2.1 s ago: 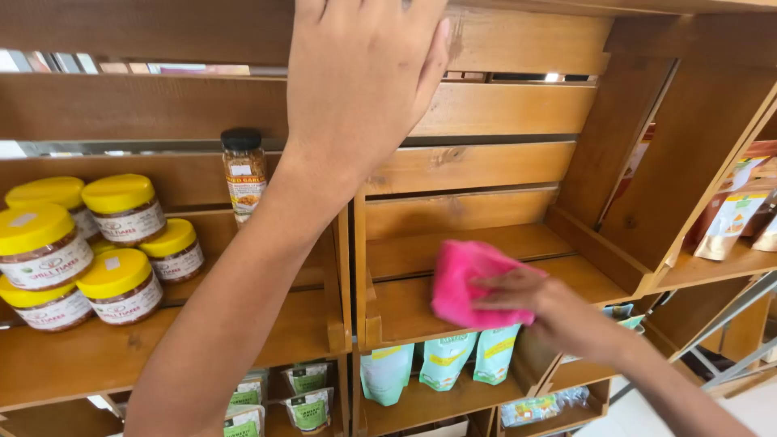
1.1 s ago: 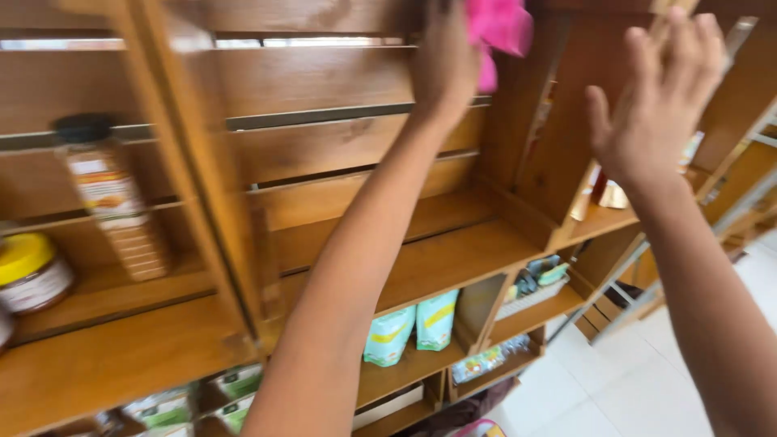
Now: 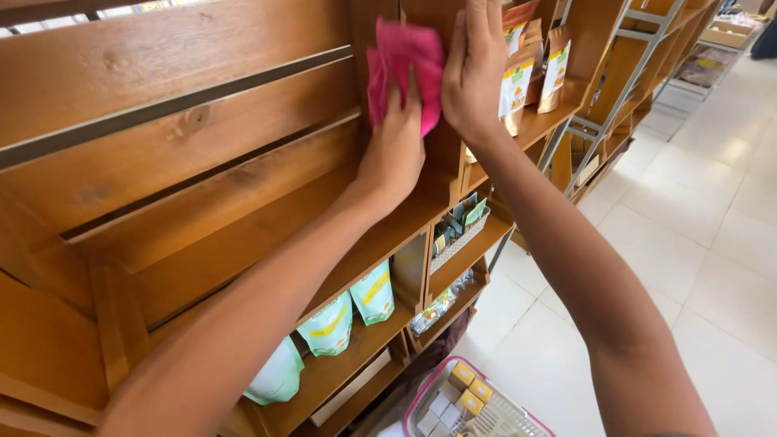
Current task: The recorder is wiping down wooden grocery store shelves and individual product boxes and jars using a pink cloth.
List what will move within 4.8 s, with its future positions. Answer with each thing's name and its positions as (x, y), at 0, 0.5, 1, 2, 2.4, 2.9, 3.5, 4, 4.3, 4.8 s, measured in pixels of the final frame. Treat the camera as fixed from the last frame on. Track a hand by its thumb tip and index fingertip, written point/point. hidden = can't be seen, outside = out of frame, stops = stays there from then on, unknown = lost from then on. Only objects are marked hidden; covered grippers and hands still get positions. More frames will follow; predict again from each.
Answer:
pink cloth: (407, 70) (343, 25) (324, 5) outside outside outside (415, 126) (408, 196) (372, 194) (274, 345)
left hand: (406, 138)/(410, 78) (344, 64)/(332, 8) (291, 17)/outside unknown
right hand: (465, 18)/outside (454, 26)/outside (464, 24)/outside (479, 47)/outside (484, 44)/outside (474, 39)/outside (476, 36)/outside (477, 43)/outside (477, 46)/outside (472, 19)/outside

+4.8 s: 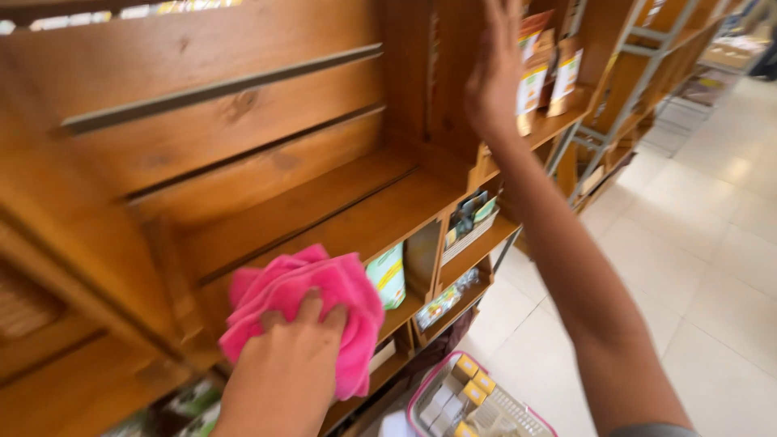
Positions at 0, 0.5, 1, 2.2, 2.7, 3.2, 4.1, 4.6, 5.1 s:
pink cloth: (306, 313) outside outside outside outside outside (482, 369) (463, 383) (461, 405)
tall gold tea box with black label: (465, 431) (465, 431) (465, 431) (465, 431) (465, 431) (465, 405) (448, 360) (431, 339) (433, 345)
left hand: (319, 344)/(334, 299) outside/(331, 414) outside outside outside (487, 411)/(471, 382) (447, 350)/(454, 337) (426, 342)/(453, 331) (415, 328)/(430, 318)
right hand: (489, 41)/outside outside/(437, 403) outside outside/(485, 436) outside outside (474, 405)/(484, 378) (462, 420)/(458, 388) outside/(459, 396)

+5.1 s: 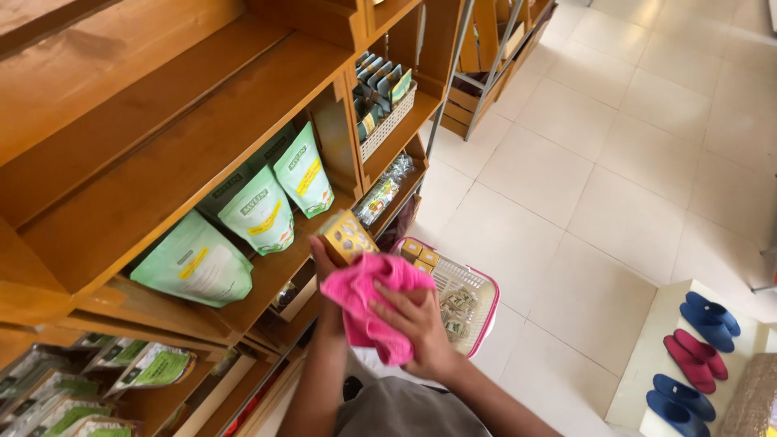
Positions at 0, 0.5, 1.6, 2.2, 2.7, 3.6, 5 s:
pink cloth: (376, 303) (362, 262) (424, 294) (385, 328) (367, 311) (377, 258) (292, 83)
tall gold tea box with black label: (354, 249) (412, 347) (401, 314) (369, 262) (355, 258) (381, 221) outside
left hand: (322, 238)/(343, 222) (331, 242)/(352, 227) (385, 269)/(400, 274) (346, 249)/(367, 248) (376, 262)/(394, 254) (350, 243)/(379, 241) outside
right hand: (376, 346)/(373, 296) (369, 307)/(365, 260) (426, 315)/(426, 290) (392, 372)/(382, 327) (386, 317)/(372, 318) (381, 304)/(379, 280) (279, 62)/(255, 2)

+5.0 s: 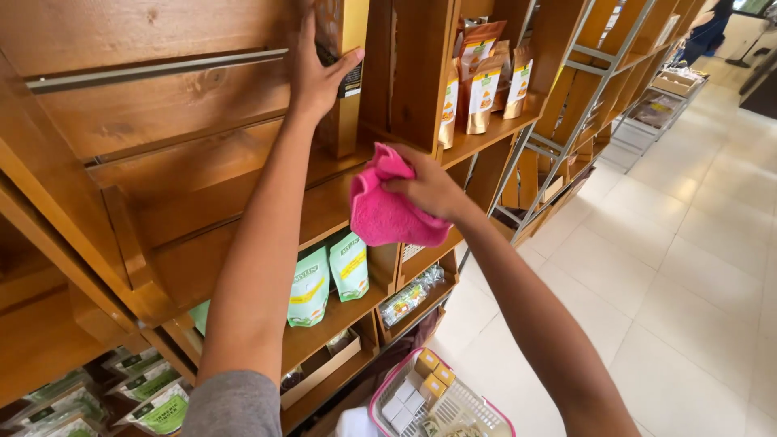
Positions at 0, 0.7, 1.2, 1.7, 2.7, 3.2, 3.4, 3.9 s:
pink cloth: (391, 204) (385, 181) (385, 180) (389, 181) (403, 182) (535, 358) (510, 418) (473, 424)
tall gold tea box with black label: (344, 70) (344, 56) (343, 63) (346, 67) (333, 57) hidden hidden hidden
left hand: (360, 52)/(314, 7) (361, 85)/(316, 47) (366, 89)/(319, 49) (349, 99)/(318, 70) (325, 89)/(329, 99) (483, 300)/(471, 302) (474, 379)/(464, 361) (457, 378)/(439, 355)
right hand: (387, 189)/(379, 147) (365, 166)/(349, 125) (368, 162)/(359, 112) (371, 161)/(370, 108) (406, 168)/(394, 124) (528, 326)/(523, 328) (501, 386)/(500, 375) (471, 420)/(476, 414)

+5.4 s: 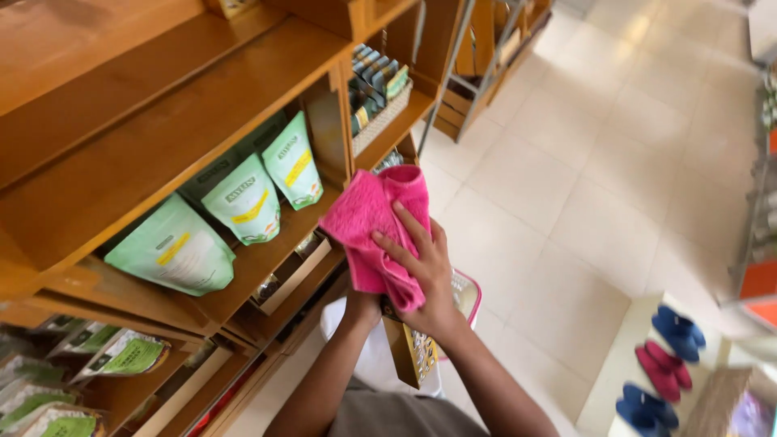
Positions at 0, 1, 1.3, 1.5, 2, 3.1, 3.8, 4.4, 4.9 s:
pink cloth: (378, 231) (440, 311) (450, 262) (429, 283) (434, 308) (424, 291) (415, 288) (336, 79) (339, 65)
tall gold tea box with black label: (409, 334) (391, 294) (412, 313) (385, 283) (399, 246) (363, 233) (360, 119) outside outside
left hand: (370, 250)/(373, 231) (358, 228)/(380, 236) (384, 245)/(397, 246) (345, 220)/(364, 225) (408, 256)/(387, 231) (365, 249)/(396, 248) (353, 153)/(327, 114) outside outside
right hand: (370, 293)/(367, 253) (436, 335)/(433, 321) (439, 292)/(434, 288) (419, 323)/(416, 304) (410, 333)/(430, 294) (411, 323)/(409, 295) (411, 303)/(396, 276) (316, 49)/outside (311, 36)/outside

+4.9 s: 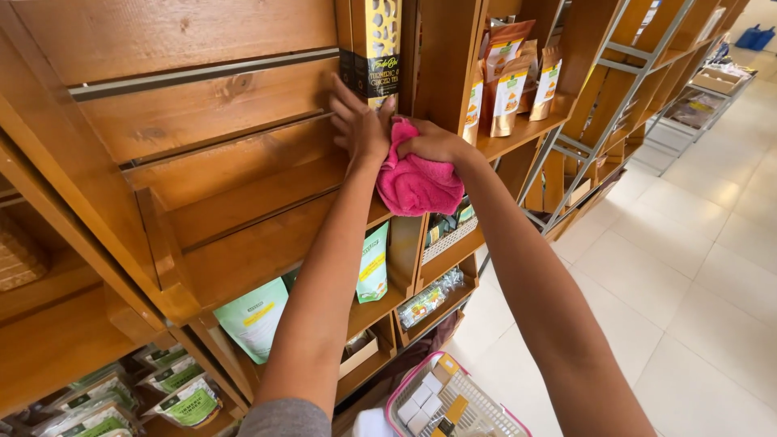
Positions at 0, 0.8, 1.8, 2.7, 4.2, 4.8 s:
pink cloth: (416, 176) (528, 277) outside (455, 357) (478, 388) (500, 342)
tall gold tea box with black label: (378, 73) hidden hidden (429, 105) stops
tall gold tea box with black label: (450, 419) (450, 419) (454, 385) (430, 316) (440, 313) (474, 323)
left hand: (393, 101)/(334, 72) (445, 236)/(432, 211) (466, 386)/(454, 377) (411, 310)/(443, 317) (435, 301)/(419, 285) (469, 350)/(467, 330)
right hand: (399, 154)/(389, 124) (516, 284)/(498, 250) (505, 434)/(507, 428) (430, 377)/(439, 349) (451, 401)/(480, 363) (490, 362)/(497, 323)

